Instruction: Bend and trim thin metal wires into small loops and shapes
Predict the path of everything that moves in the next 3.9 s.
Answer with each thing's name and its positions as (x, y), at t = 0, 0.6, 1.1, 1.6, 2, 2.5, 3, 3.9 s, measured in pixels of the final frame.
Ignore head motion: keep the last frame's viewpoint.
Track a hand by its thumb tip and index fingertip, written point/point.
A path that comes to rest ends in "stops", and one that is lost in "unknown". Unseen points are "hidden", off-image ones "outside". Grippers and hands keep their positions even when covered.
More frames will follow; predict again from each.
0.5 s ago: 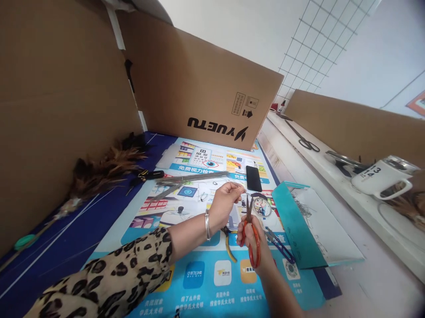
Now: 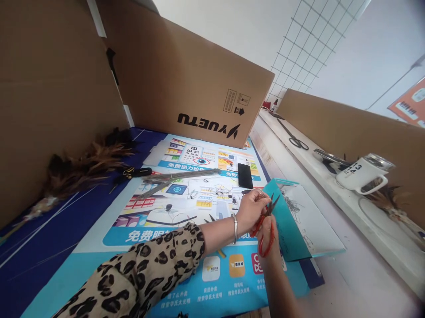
red-handled scissors: (268, 223) (293, 230) (300, 229) (260, 222) (226, 211) (224, 209) hidden hidden
small thin metal wire piece: (269, 204) (297, 206) (272, 195) (250, 185) (196, 186) (200, 192) (202, 200) (200, 198)
left hand: (270, 199)/(269, 200) (296, 207)/(296, 207) (303, 208)/(298, 207) (251, 180)/(250, 181) (195, 182)/(195, 187) (197, 190)/(200, 192) (199, 202)/(201, 205) (200, 204)/(200, 207)
right hand: (265, 218)/(259, 212) (287, 217)/(283, 220) (291, 214)/(292, 225) (252, 219)/(253, 214) (231, 215)/(225, 206) (232, 212)/(222, 203) (208, 202)/(204, 196) (201, 196)/(202, 200)

